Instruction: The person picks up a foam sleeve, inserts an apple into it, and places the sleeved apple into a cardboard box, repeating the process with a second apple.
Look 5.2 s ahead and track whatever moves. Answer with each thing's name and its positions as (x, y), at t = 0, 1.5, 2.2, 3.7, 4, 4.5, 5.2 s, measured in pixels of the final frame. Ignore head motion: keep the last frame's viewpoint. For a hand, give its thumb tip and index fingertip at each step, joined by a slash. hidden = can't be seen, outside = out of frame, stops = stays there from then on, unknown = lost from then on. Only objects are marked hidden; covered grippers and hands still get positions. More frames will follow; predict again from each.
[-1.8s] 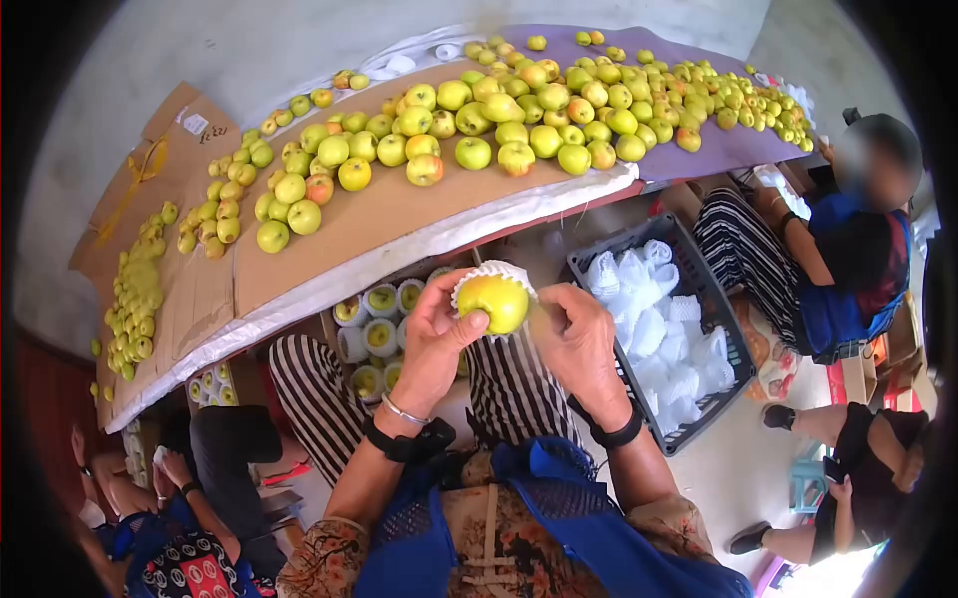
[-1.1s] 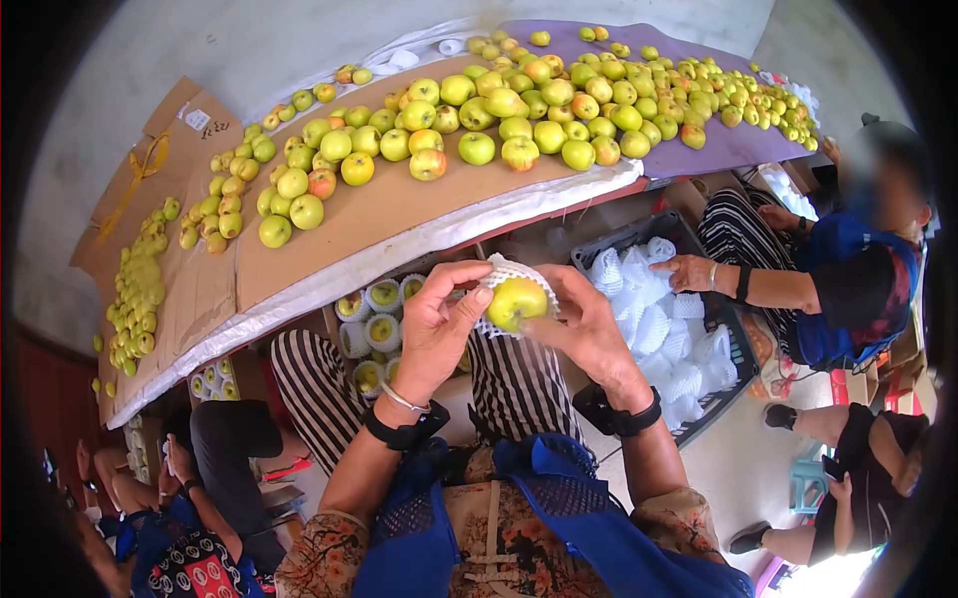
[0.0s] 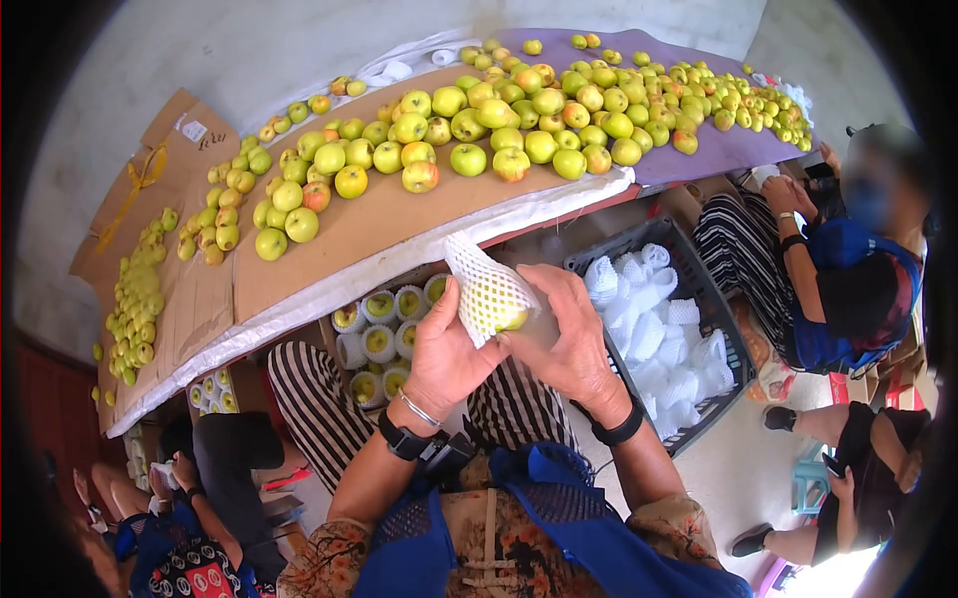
yellow-green apple: (497, 305) (473, 375) (479, 331) (483, 313) stops
white foam net sleeve: (488, 292) (473, 367) (479, 328) (491, 315) stops
left hand: (447, 276)/(496, 268) (438, 323)/(485, 330) (438, 287)/(489, 288) (449, 287)/(459, 295) (461, 289)/(464, 294) (445, 282)/(470, 299) (464, 288)/(464, 290)
right hand: (519, 327)/(526, 273) (486, 384)/(473, 313) (486, 374)/(502, 267) (490, 354)/(503, 324) (495, 346)/(491, 305) (498, 348)/(525, 314) (505, 341)/(515, 309)

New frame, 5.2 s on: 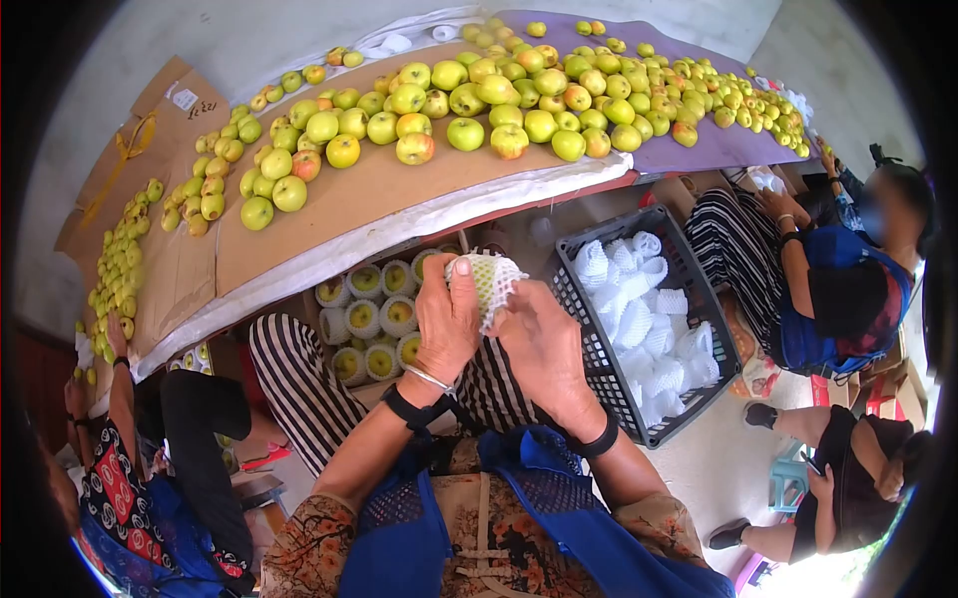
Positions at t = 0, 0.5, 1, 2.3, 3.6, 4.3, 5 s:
yellow-green apple: (481, 290) (484, 283) (504, 307) (490, 280) (478, 342) (462, 272) (464, 304)
white foam net sleeve: (488, 290) (487, 276) (507, 303) (492, 289) (472, 336) (457, 276) (461, 306)
left hand: (460, 262)/(458, 264) (484, 277)/(482, 268) (468, 268)/(491, 270) (431, 255)/(481, 250) (487, 324)/(460, 288) (418, 317)/(421, 304) (456, 347)/(459, 337)
right hand: (500, 318)/(512, 285) (490, 317)/(495, 267) (528, 291)/(539, 273) (534, 300)/(537, 293) (464, 379)/(489, 286) (461, 298)/(469, 248) (475, 315)/(462, 288)

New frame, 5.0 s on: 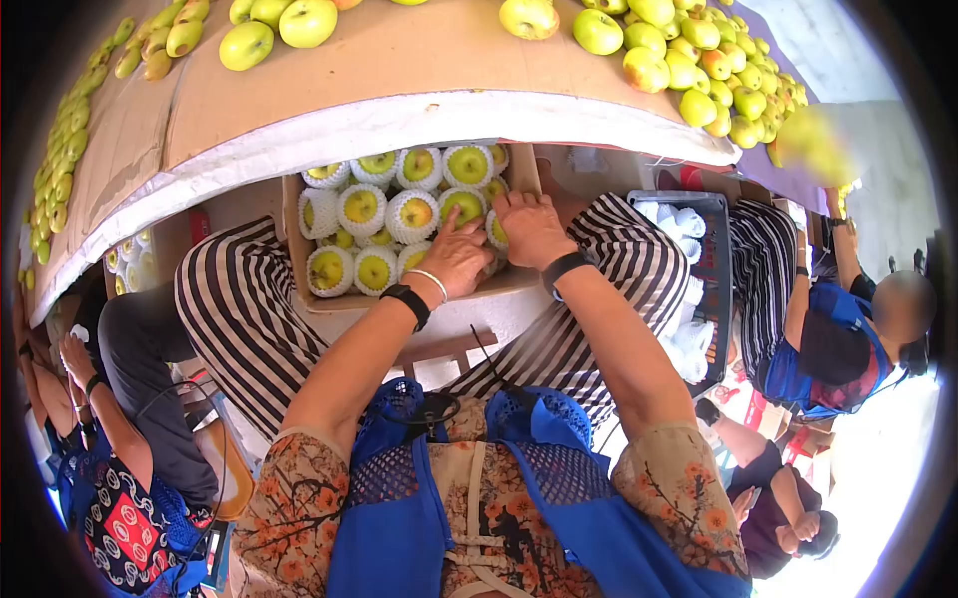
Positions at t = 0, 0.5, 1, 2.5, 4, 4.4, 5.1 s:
white foam net sleeve: hidden hidden hidden (661, 270) (701, 328) (687, 320) (677, 342)
left hand: (478, 277)/(484, 265) (473, 276)/(478, 264) (466, 275)/(486, 251) (671, 259)/(679, 244) (694, 315)/(701, 304) (699, 318)/(691, 308) (702, 322)/(696, 319)
right hand: (513, 246)/(505, 206) (502, 255)/(496, 225) (479, 237)/(480, 226) (667, 261)/(665, 275) (713, 333)/(707, 310) (696, 318)/(688, 305) (697, 344)/(707, 320)

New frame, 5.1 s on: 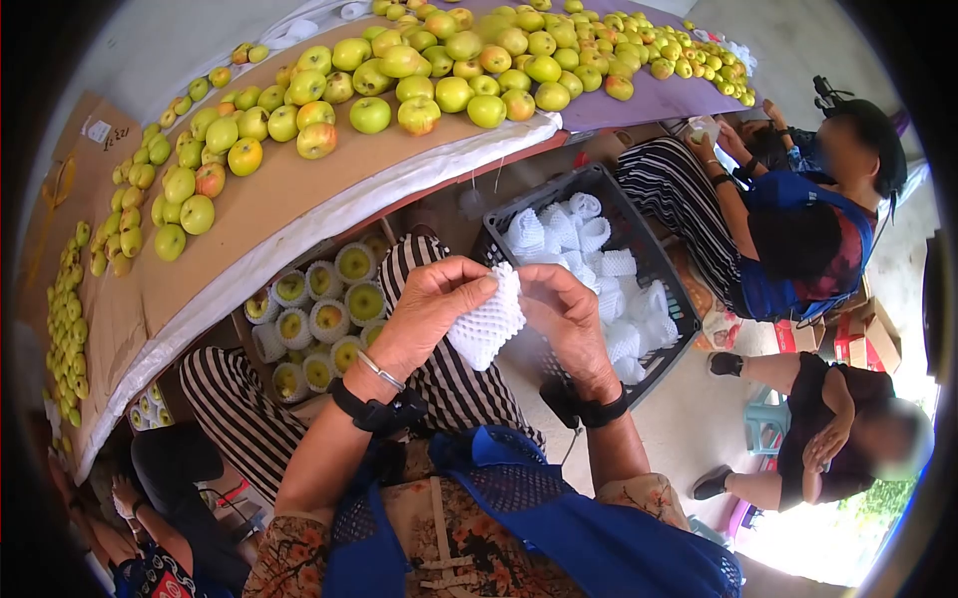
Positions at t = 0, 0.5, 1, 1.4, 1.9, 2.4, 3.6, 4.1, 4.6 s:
white foam net sleeve: (486, 315) (489, 289) (478, 288) (497, 319) (486, 285) (472, 327) (471, 317) hidden hidden
left hand: (493, 285)/(498, 285) (463, 256)/(471, 256) (467, 250)/(469, 255) (501, 280)/(496, 278) (487, 245)/(481, 248) (469, 281)/(486, 268) (488, 250)/(492, 229) (519, 292)/(516, 271) (513, 286)/(519, 283)
right hand: (517, 306)/(514, 280) (547, 312)/(562, 298) (497, 340)/(496, 322) (505, 301)/(522, 263) (477, 316)/(512, 239) (481, 365)/(457, 352) (460, 320)/(469, 313) unknown

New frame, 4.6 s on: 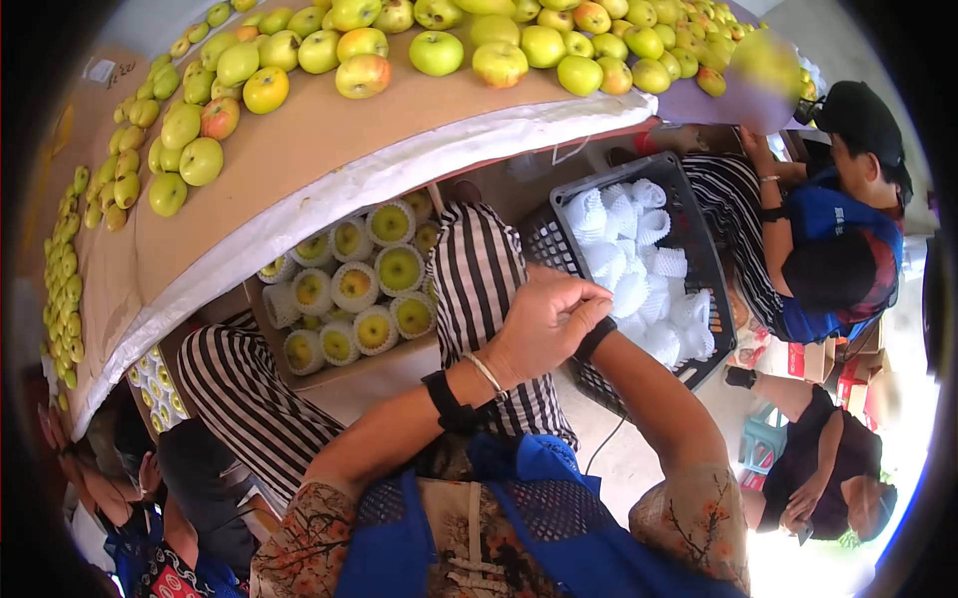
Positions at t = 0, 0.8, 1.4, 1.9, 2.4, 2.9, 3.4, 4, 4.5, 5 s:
white foam net sleeve: hidden hidden hidden (562, 306) (468, 302) (380, 309) (320, 255) (242, 211) stops
left hand: (603, 308)/(607, 302) (605, 294)/(601, 300) (603, 294)/(600, 296) (593, 303)/(592, 277) (379, 289)/(395, 211) (374, 297)/(384, 277) (306, 234)/(318, 217) (225, 208)/(243, 195) stops

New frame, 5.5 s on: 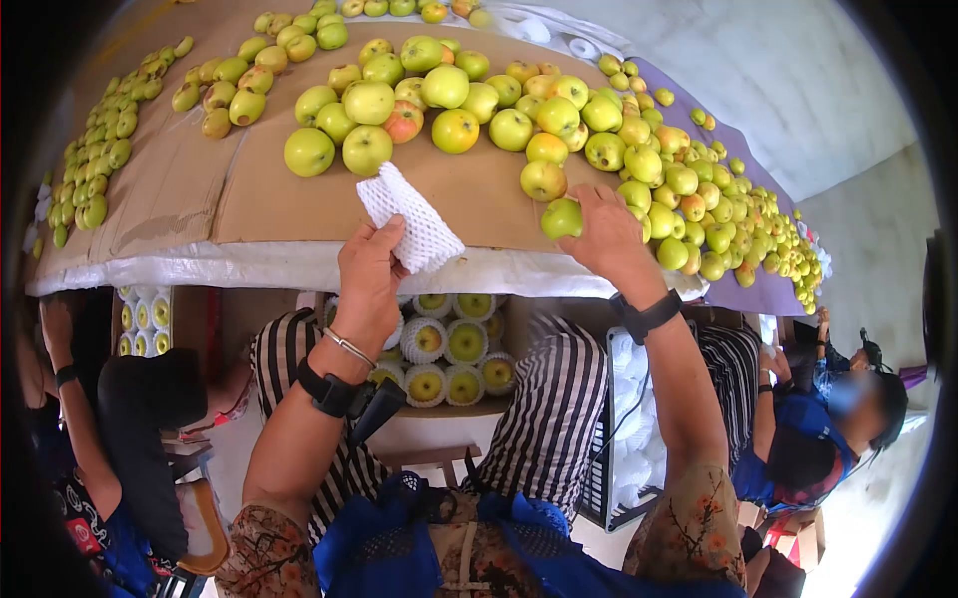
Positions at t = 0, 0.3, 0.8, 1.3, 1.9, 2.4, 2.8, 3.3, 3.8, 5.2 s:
white foam net sleeve: (409, 220) (410, 220) (422, 223) (437, 233) (469, 239) (477, 246) (480, 258) (488, 273) (504, 277) (493, 264)
green apple: (563, 220) (562, 221) (498, 304) (502, 278) (532, 274) (523, 279) (534, 286) (540, 293) (552, 295) (572, 298)
left hand: (397, 218)/(407, 210) (397, 224)/(403, 216) (425, 221)/(414, 214) (444, 241)/(435, 224) (463, 273)/(469, 237) (480, 278)/(477, 254) (483, 283)/(475, 259) (482, 282)/(484, 267) (489, 281)/(498, 275) (484, 267)/(471, 258)
right hand: (567, 238)/(575, 197) (560, 246)/(569, 201) (519, 325)/(491, 263) (537, 286)/(495, 250) (577, 274)/(528, 249) (563, 283)/(519, 255) (576, 286)/(526, 263) (583, 295)/(527, 268) (595, 297)/(539, 266) (606, 306)/(559, 260)

